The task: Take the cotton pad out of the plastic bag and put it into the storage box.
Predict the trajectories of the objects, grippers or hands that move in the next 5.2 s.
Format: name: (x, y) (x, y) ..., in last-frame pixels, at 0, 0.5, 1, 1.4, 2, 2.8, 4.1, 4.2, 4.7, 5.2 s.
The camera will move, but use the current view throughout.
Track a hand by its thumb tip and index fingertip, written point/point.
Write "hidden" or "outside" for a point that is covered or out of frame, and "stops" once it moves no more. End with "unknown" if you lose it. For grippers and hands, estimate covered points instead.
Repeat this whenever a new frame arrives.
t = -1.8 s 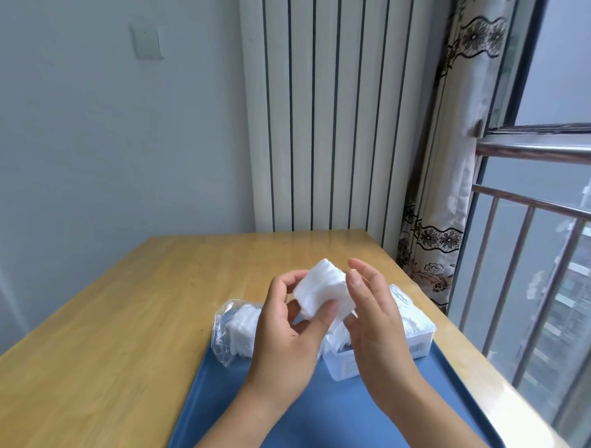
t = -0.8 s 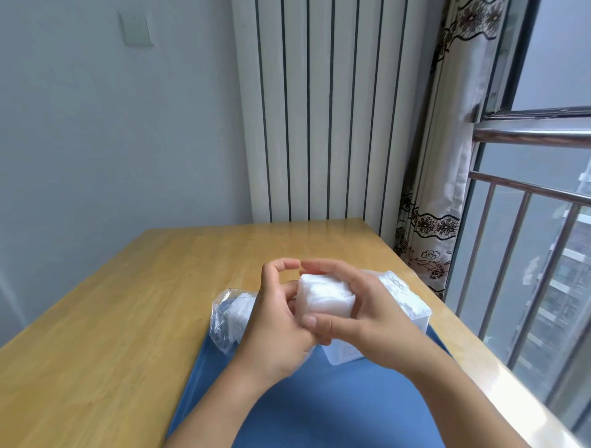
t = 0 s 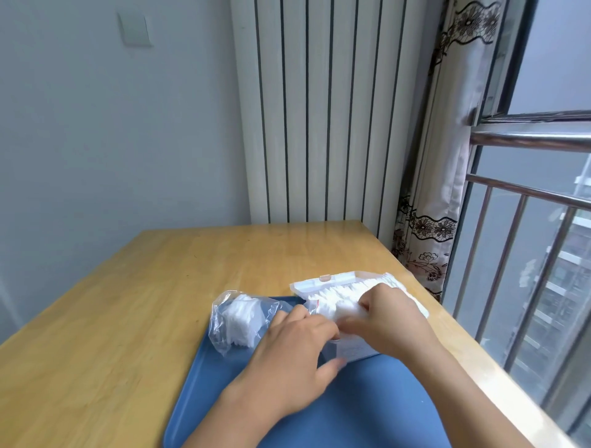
stack of white cotton pads: (243, 320) (243, 320) (243, 320) (237, 319) (251, 325) (281, 334) (311, 297) (310, 300) (292, 294) (293, 306)
clear plastic zip bag: (247, 321) (247, 321) (247, 321) (262, 335) (260, 330) (281, 332) (286, 359) stops
left hand: (352, 350)/(344, 332) (342, 342)/(338, 339) (324, 348)/(323, 348) (239, 290)/(214, 283) (245, 291)/(233, 312) (263, 278)/(269, 306) (305, 279)/(320, 262) (300, 276)/(320, 263) (293, 273)/(309, 262) (288, 269)/(308, 258)
right hand: (342, 321)/(378, 316) (328, 316)/(358, 298) (312, 355)/(333, 361) (301, 336)/(294, 345) (272, 329)/(285, 332) (286, 362)/(286, 327) (321, 293)/(304, 277) (316, 297)/(301, 280) (304, 336)/(307, 245) (278, 329)/(298, 250)

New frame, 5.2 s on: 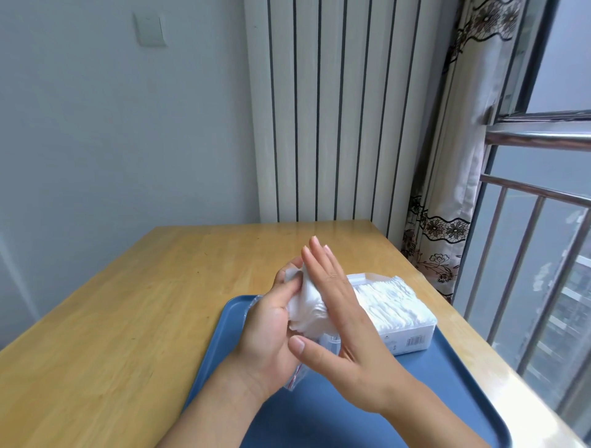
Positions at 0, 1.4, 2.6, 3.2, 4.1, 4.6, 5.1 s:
stack of white cotton pads: (307, 304) (358, 287) (350, 306) (340, 314) (336, 317) (333, 319) (339, 318)
clear plastic zip bag: (307, 360) (279, 340) (250, 325) stops
left hand: (301, 268)/(320, 257) (253, 321)/(303, 298) (339, 317)/(334, 311) (325, 327)/(329, 327) (329, 328)/(326, 329) (350, 325)/(332, 332) (330, 319)/(325, 325)
right hand: (290, 327)/(311, 249) (352, 282)/(363, 275) (345, 315)/(345, 275) (330, 326)/(334, 290) (333, 333)/(333, 294) (342, 340)/(338, 305) (329, 332)/(330, 303)

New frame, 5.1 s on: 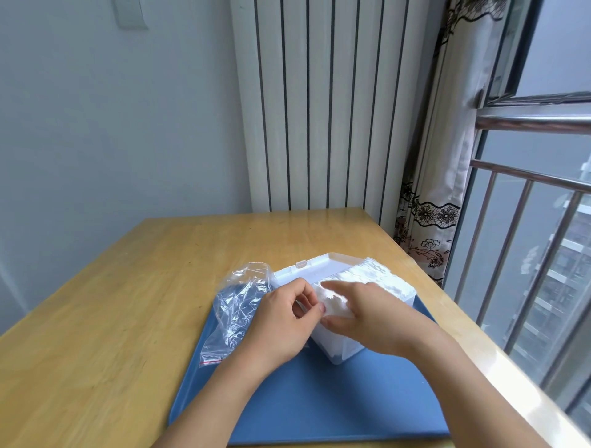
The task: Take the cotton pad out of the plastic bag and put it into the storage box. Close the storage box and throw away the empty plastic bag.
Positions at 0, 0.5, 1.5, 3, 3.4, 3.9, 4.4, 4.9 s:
stack of white cotton pads: (330, 303) (315, 298) hidden hidden hidden hidden hidden hidden
clear plastic zip bag: (237, 309) (237, 309) (237, 309) (237, 309) (237, 309) (237, 309) (237, 309) (250, 237)
translucent storage box with hinged lid: (358, 305) (350, 303) (327, 311) (326, 316) (333, 326) (341, 300) (332, 300) (332, 300)
left hand: (321, 304)/(316, 310) (307, 299)/(305, 300) (330, 303)/(321, 277) (244, 247)/(272, 258) (318, 290)/(323, 293) (309, 285)/(319, 272) (257, 251)/(249, 241) (242, 228)/(235, 238)
right hand: (320, 317)/(321, 289) (318, 316)/(310, 319) (323, 305)/(331, 271) (379, 261)/(361, 267) (333, 281)/(328, 291) (317, 289)/(307, 285) (341, 258)/(329, 251) (305, 275)/(312, 251)

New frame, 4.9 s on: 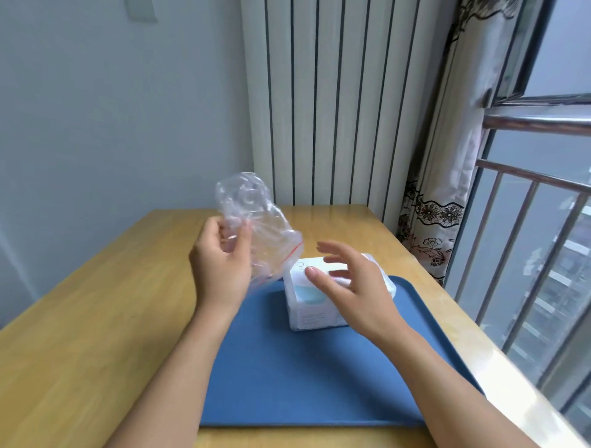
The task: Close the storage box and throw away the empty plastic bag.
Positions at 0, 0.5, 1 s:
clear plastic zip bag: (257, 229) outside outside
left hand: (247, 221)/(241, 231) outside/(583, 360) outside
right hand: (307, 269)/(315, 245) outside outside

